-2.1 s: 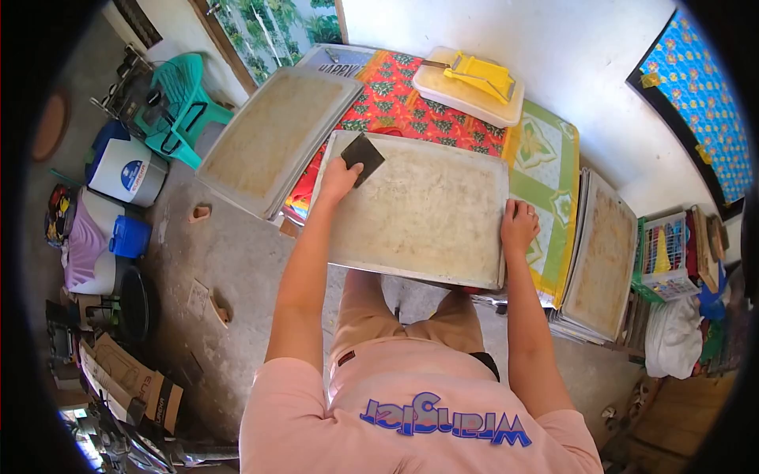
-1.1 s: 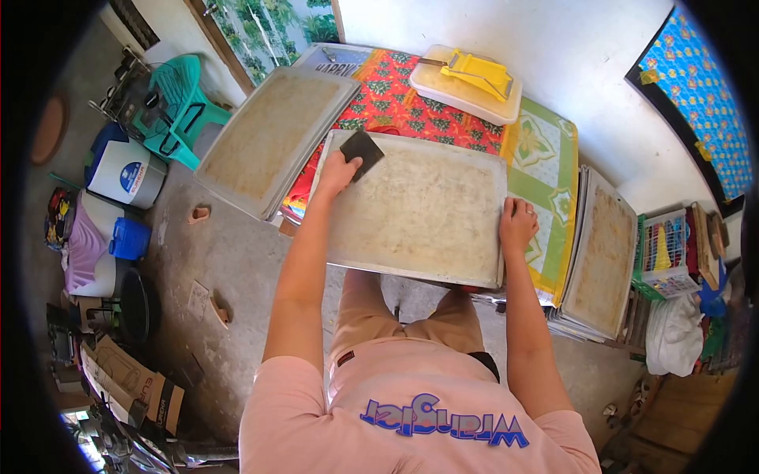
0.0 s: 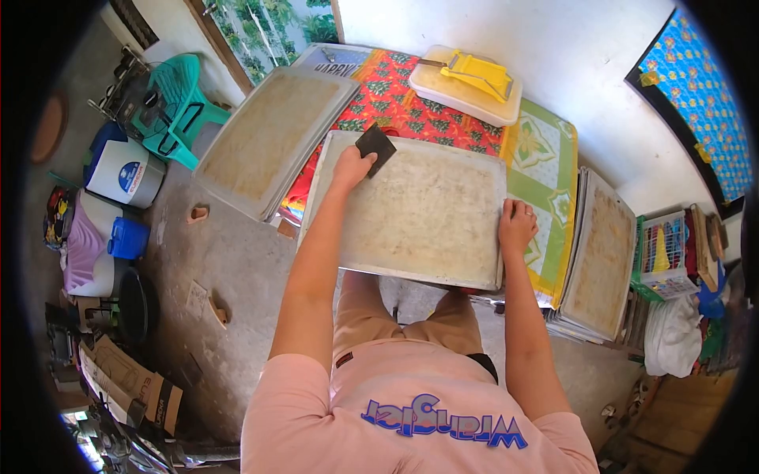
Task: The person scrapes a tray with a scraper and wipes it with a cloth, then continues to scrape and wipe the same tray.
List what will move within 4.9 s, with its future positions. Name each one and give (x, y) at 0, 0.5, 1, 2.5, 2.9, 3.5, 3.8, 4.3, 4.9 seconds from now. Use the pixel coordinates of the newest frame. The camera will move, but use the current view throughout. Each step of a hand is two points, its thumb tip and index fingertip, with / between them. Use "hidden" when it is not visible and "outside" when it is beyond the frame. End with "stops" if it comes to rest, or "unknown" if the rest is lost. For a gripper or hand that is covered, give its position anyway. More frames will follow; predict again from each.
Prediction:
black square scraper: (376, 148) (387, 152) (389, 202) (350, 224) (343, 218) (342, 234) (378, 237) (392, 226) (370, 233)
left hand: (374, 156)/(361, 161) (383, 158)/(371, 161) (384, 215)/(378, 214) (346, 234)/(344, 231) (340, 236)/(337, 236) (339, 244)/(338, 241) (373, 247)/(365, 250) (389, 237)/(388, 233) (367, 247)/(363, 246)
right hand: (508, 202)/(511, 205) (508, 202)/(511, 205) (508, 202)/(511, 204) (508, 202)/(511, 204) (508, 202)/(512, 203) (508, 202)/(512, 203) (508, 202)/(512, 203) (508, 202)/(511, 204) (534, 210)/(523, 218)

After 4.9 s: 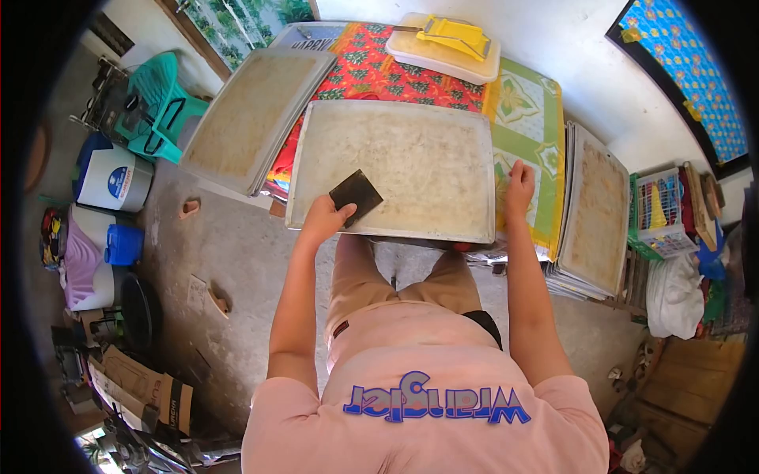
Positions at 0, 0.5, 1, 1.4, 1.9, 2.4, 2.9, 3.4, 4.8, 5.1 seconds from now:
black square scraper: (356, 197) (361, 184) (387, 175) (416, 195) (295, 215) (287, 233) (293, 243) (280, 232) (302, 214) (304, 214)
red cloth: (285, 158) (285, 158) (285, 158) (285, 158) (285, 158) (285, 160) (273, 84) (316, 187) (329, 123) (333, 115)
left hand: (354, 210)/(350, 210) (360, 197)/(356, 198) (388, 186)/(377, 192) (412, 205)/(400, 204) (301, 224)/(302, 229) (288, 237)/(287, 226) (293, 248)/(292, 235) (278, 240)/(294, 225) (303, 218)/(308, 218) (306, 217)/(310, 217)
right hand: (520, 163)/(511, 172) (529, 185)/(522, 182) (487, 187)/(497, 174) (483, 186)/(493, 175) (431, 153)/(438, 138) (292, 158)/(290, 147) (299, 50)/(297, 51) (313, 211)/(297, 197) (319, 124)/(317, 109) (317, 125)/(316, 110)

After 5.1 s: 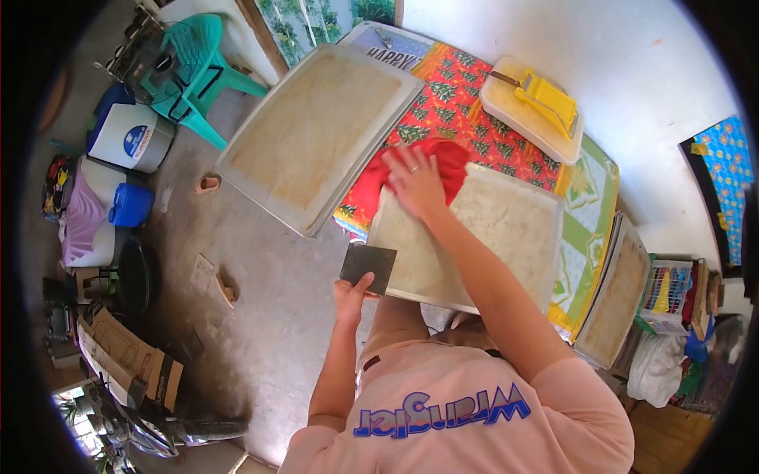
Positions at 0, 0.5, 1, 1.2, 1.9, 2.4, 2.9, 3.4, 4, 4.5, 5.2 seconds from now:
black square scraper: (368, 268) (368, 267) (367, 267) (367, 266) (371, 266) (369, 265) (351, 263) (343, 260) (382, 256) (368, 248) (412, 276)
red cloth: (420, 168) (524, 200) (602, 236) (510, 223) (420, 174) (537, 211) (521, 199) (400, 211) (438, 280) (545, 312) (549, 291)
metal baking tray: (468, 238) (464, 235) (472, 239) (472, 239) (473, 234) (468, 232) (475, 237) (472, 232) (488, 235) (486, 236) (490, 250)
left hand: (371, 274)/(373, 271) (371, 273)/(373, 273) (371, 273)/(372, 272) (372, 273)/(373, 273) (376, 274)/(378, 274) (375, 272)/(377, 275) (350, 274)/(371, 268) (339, 270)/(365, 264) (384, 259)/(385, 253) (372, 255)/(371, 253) (409, 281)/(408, 275)
right hand: (397, 172)/(398, 151) (519, 199)/(528, 182) (603, 225)/(613, 209) (506, 222)/(507, 203) (396, 164)/(401, 143) (536, 195)/(548, 183) (524, 170)/(530, 160) (375, 227)/(373, 205) (426, 307)/(414, 291) (538, 326)/(537, 313) (547, 290)/(552, 272)

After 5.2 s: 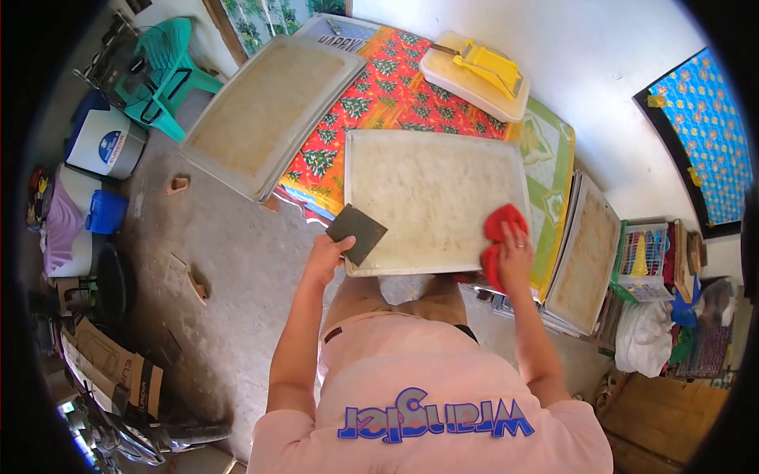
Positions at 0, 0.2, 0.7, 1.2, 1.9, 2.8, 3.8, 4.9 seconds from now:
black square scraper: (357, 233) (338, 228) (319, 223) (319, 224) (338, 256) (306, 175) (303, 172) (298, 200)
red cloth: (504, 243) (535, 247) (415, 213) (507, 190) (480, 175) stops
metal baking tray: (434, 203) (427, 200) (413, 198) (413, 200) (411, 211) stops
left hand: (353, 238)/(354, 234) (336, 232)/(338, 227) (320, 228)/(319, 221) (322, 230)/(320, 221) (335, 262)/(336, 257) (310, 180)/(308, 190) (306, 173)/(310, 190) (300, 204)/(303, 215)
right hand: (504, 245)/(506, 223) (552, 238)/(557, 220) (404, 224)/(399, 204) (511, 193)/(513, 174) (481, 167)/(487, 152) (469, 166)/(476, 153) stops

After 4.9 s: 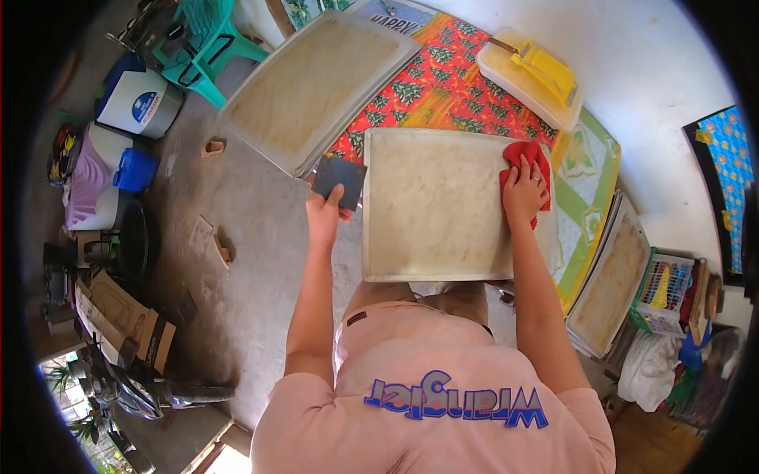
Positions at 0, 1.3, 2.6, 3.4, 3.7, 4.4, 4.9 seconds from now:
black square scraper: (339, 181) (331, 238) (394, 268) (404, 257) stops
left hand: (341, 186)/(343, 197) (330, 244)/(331, 253) (388, 277)/(383, 284) (397, 264)/(397, 267) (398, 264)/(398, 265) (399, 264)/(402, 262) (400, 265)/(405, 260)

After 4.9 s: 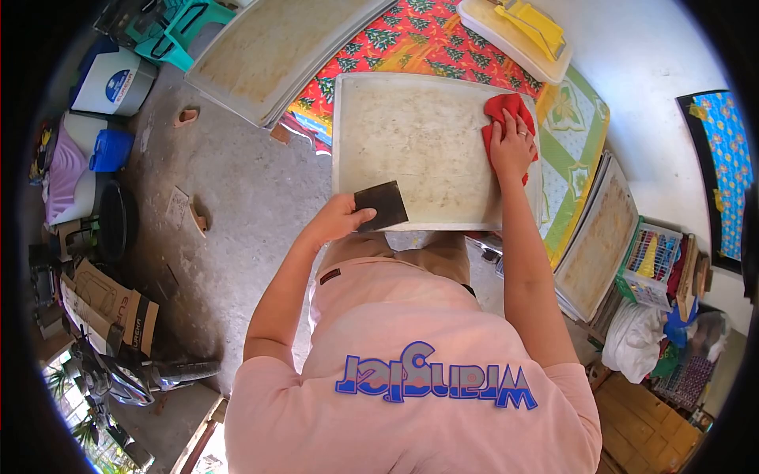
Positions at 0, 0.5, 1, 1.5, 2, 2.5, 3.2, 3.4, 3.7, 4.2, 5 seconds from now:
black square scraper: (381, 206) (383, 206) (383, 205) (385, 204) (392, 199) (404, 197) (384, 205) (383, 206) (384, 206) (378, 198) (376, 207)
left hand: (373, 213)/(378, 209) (373, 213)/(375, 211) (370, 214)/(374, 209) (375, 212)/(378, 208) (386, 205)/(387, 204) (393, 207)/(383, 208) (371, 212)/(372, 208) stops

